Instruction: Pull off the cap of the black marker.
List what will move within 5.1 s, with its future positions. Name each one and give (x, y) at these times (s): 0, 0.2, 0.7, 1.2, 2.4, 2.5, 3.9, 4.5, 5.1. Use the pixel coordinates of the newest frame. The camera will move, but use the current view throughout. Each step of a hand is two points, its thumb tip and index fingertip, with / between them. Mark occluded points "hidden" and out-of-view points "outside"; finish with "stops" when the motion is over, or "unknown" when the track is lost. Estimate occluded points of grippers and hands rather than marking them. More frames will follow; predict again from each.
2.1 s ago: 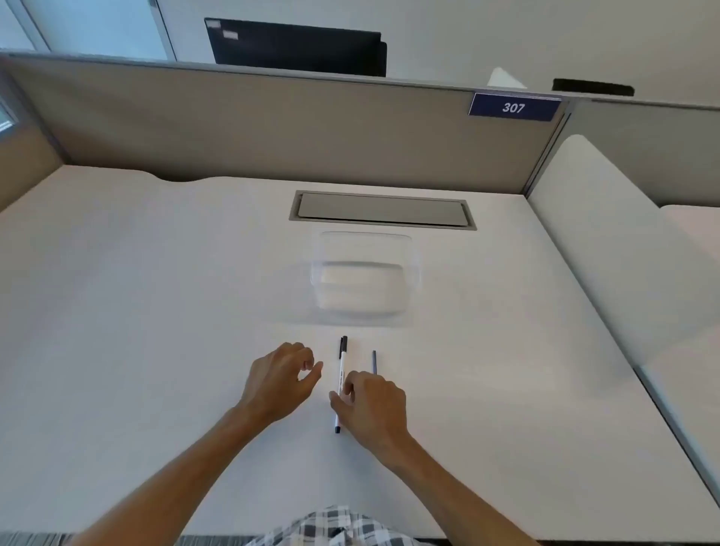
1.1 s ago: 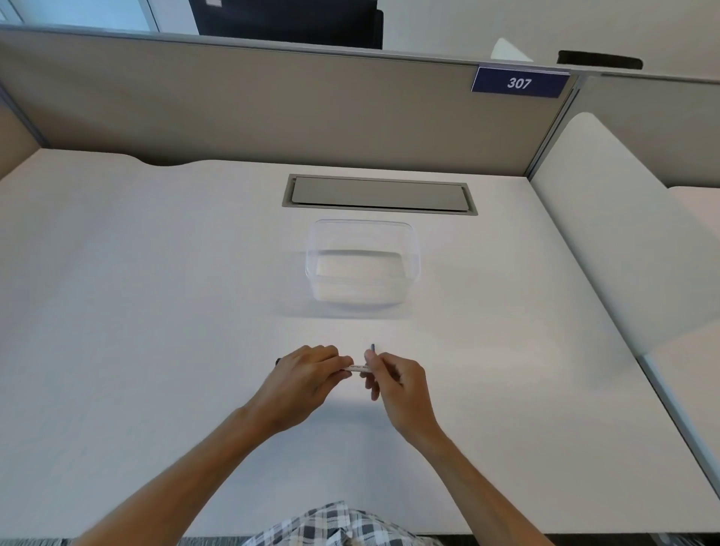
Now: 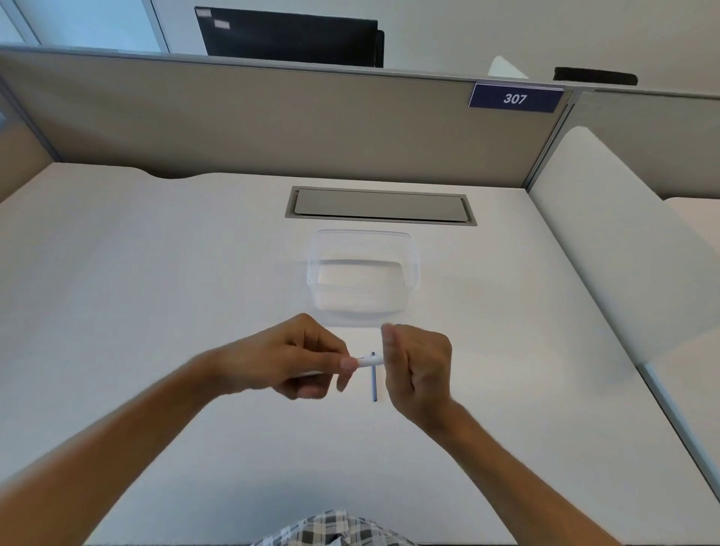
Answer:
white marker with black cap: (358, 362) (358, 352) (343, 335) (330, 328) (326, 328) (359, 340) (312, 315) (304, 317) (308, 323)
left hand: (354, 364)/(333, 390) (356, 350)/(337, 374) (359, 338)/(341, 350) (356, 336)/(334, 348) (355, 330)/(333, 347) (354, 331)/(332, 358) (343, 320)/(329, 327) (338, 321)/(326, 329) (338, 329)/(330, 331)
right hand: (390, 313)/(395, 365) (389, 303)/(400, 354) (391, 301)/(405, 356) (389, 297)/(401, 354) (390, 294)/(403, 353) (396, 296)/(406, 348) (374, 303)/(367, 341) (368, 322)/(361, 326) (373, 326)/(368, 337)

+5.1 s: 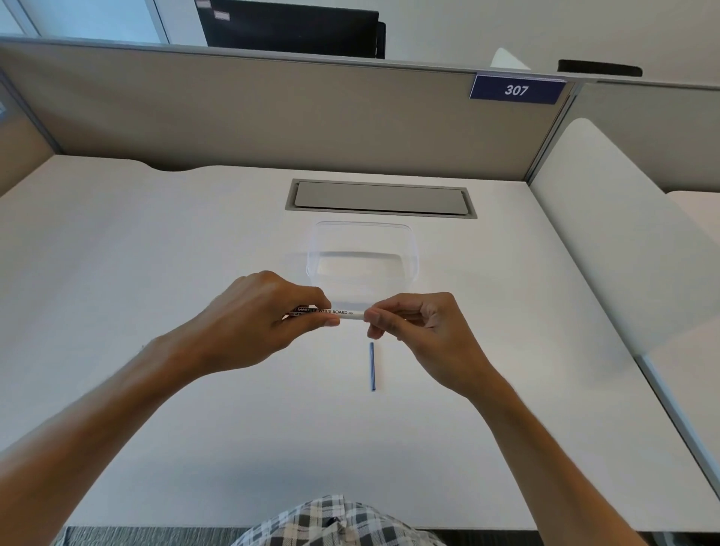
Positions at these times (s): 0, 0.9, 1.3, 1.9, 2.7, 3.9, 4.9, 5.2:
white marker with black cap: (306, 310) (305, 310) (302, 313) (299, 314) (318, 315) (331, 320) (305, 317) (304, 315)
left hand: (335, 315)/(328, 318) (336, 313)/(331, 315) (334, 314)/(330, 318) (331, 317)/(327, 319) (353, 323)/(353, 312) (349, 327)/(353, 344) (345, 320)/(341, 321) (341, 316)/(338, 320)
right hand: (370, 313)/(365, 324) (365, 320)/(367, 322) (369, 302)/(366, 337) (368, 305)/(367, 336) (368, 297)/(375, 336) (358, 318)/(362, 329) (361, 308)/(355, 336) (358, 321)/(356, 322)

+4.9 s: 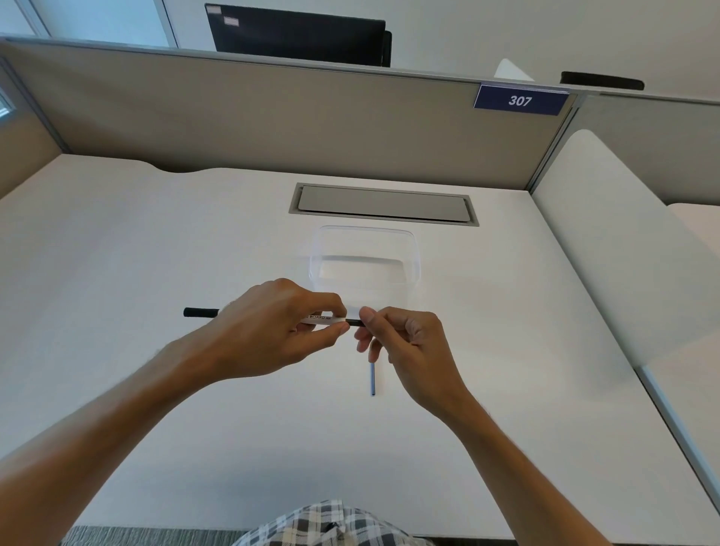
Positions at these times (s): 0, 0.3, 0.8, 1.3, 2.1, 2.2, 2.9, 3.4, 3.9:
white marker with black cap: (308, 320) (307, 318) (306, 317) (303, 317) (302, 321) (302, 321) (311, 328) (303, 327) (288, 325)
small black marker end plug: (354, 323) (352, 321) (355, 320) (357, 318) (353, 322) (355, 324) (355, 334) (352, 336) (364, 335)
left hand: (347, 323)/(343, 325) (344, 320)/(340, 323) (347, 318)/(342, 324) (336, 316)/(330, 328) (337, 320)/(329, 332) (336, 321)/(328, 333) (336, 332)/(333, 338) (330, 333)/(329, 337) (315, 329)/(311, 335)
right hand: (364, 312)/(357, 340) (360, 324)/(358, 326) (367, 312)/(364, 340) (380, 297)/(368, 320) (363, 321)/(363, 318) (366, 315)/(362, 320) (365, 339)/(367, 337) (362, 340)/(360, 334) (370, 344)/(372, 347)

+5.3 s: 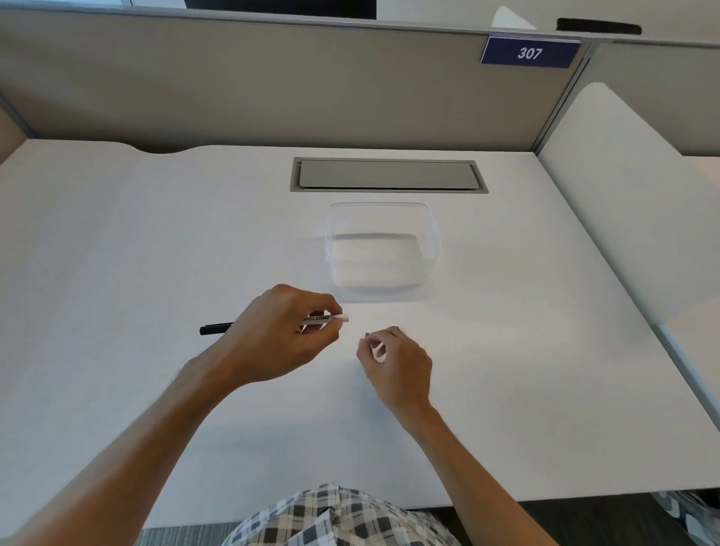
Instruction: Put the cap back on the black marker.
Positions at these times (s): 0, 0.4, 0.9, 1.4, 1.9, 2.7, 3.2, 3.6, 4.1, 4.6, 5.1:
white marker with black cap: (306, 322) (333, 324) (341, 328) (352, 327) (381, 317) (341, 343) (357, 334) (345, 349) (355, 335) (345, 349) (360, 321)
left hand: (345, 317)/(341, 327) (366, 315)/(360, 330) (362, 325)/(361, 327) (363, 327)/(364, 333) (334, 307)/(332, 292) (297, 369)/(282, 333) stops
right hand: (364, 343)/(367, 352) (373, 306)/(360, 322) (401, 318)/(396, 311) (387, 332)/(382, 317) (383, 328)/(383, 323) (339, 350)/(339, 349) (352, 342)/(354, 345) (343, 355)/(345, 352) (353, 342)/(355, 342) (344, 358)/(346, 354) (354, 330)/(357, 332)

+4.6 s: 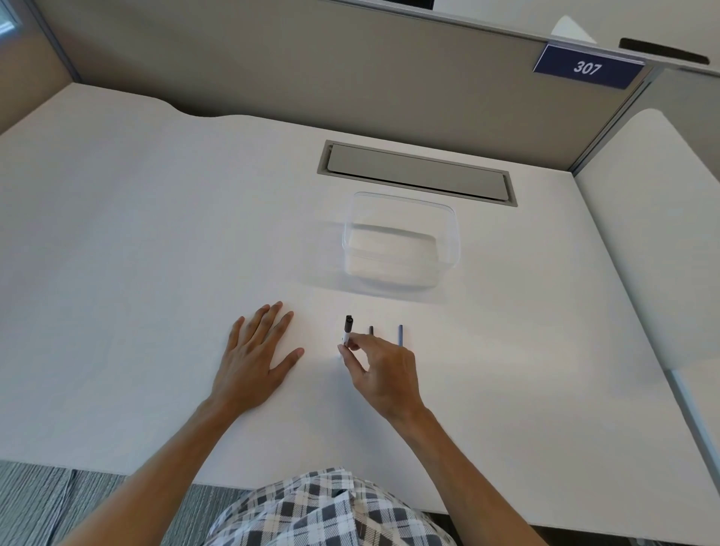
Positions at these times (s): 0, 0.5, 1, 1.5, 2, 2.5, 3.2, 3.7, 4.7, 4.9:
white marker with black cap: (347, 338) (367, 312) (352, 334) (363, 304) (350, 326) (357, 307) (345, 332) (354, 297) (372, 299) (370, 313)
blue ink cartridge: hidden hidden hidden hidden hidden hidden hidden (339, 342) (325, 365) (325, 365)
left hand: (295, 348)/(286, 312) (296, 349)/(287, 311) (296, 349)/(287, 312) (295, 349)/(287, 311) (296, 349)/(286, 311) (295, 348)/(286, 311) (296, 349)/(287, 312) (296, 347)/(287, 310) (298, 348)/(288, 317) (310, 345)/(302, 313)
right hand: (345, 346)/(346, 343) (359, 320)/(361, 323) (349, 341)/(352, 341) (356, 313)/(359, 315) (346, 333)/(348, 334) (349, 314)/(353, 317) (341, 340)/(345, 342) (348, 304)/(351, 308) (371, 310)/(376, 315) (374, 325)/(378, 328)

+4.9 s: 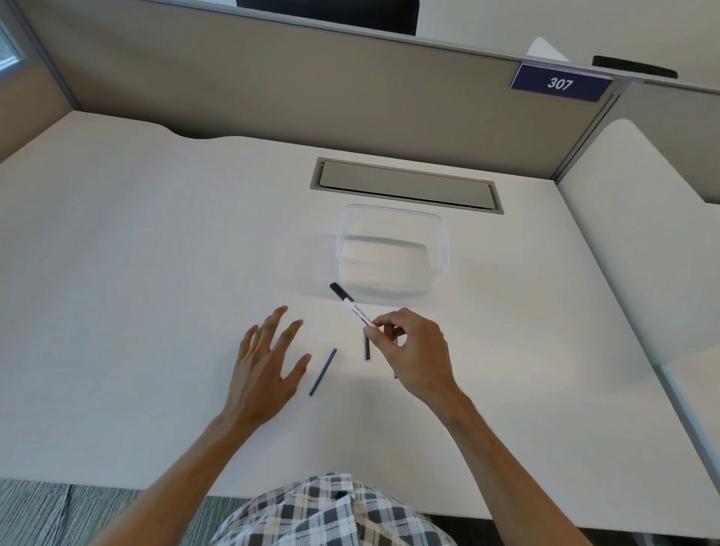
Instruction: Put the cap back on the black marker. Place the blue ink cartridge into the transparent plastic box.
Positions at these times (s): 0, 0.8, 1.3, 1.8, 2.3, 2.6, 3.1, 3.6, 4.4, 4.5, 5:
white marker with black cap: (364, 317) (301, 356) (277, 355) (276, 349) (283, 342) (283, 343) (292, 344) (295, 344) (293, 346) (291, 345) (291, 340)
blue ink cartridge: (396, 375) (396, 375) (396, 375) (396, 375) (396, 375) (396, 375) (397, 352) (397, 343) (353, 361) (357, 353) (364, 333)
blue ink cartridge: (323, 371) (323, 371) (322, 374) (366, 289) (391, 242) stops
left hand: (308, 352)/(299, 321) (296, 356)/(296, 357) (271, 359)/(273, 356) (273, 348)/(273, 348) (282, 342)/(283, 338) (279, 344)/(282, 338) (287, 345)/(289, 340) (291, 345)/(294, 340) (287, 348)/(290, 343) stops
right hand: (368, 329)/(372, 332) (351, 347)/(344, 349) (329, 374)/(322, 365) (372, 292)/(372, 290) (395, 209)/(399, 209) (401, 252)/(401, 249) (396, 348)/(402, 350) (401, 342)/(400, 349) (356, 366)/(360, 370) (361, 363)/(364, 368) (376, 338)/(371, 341)

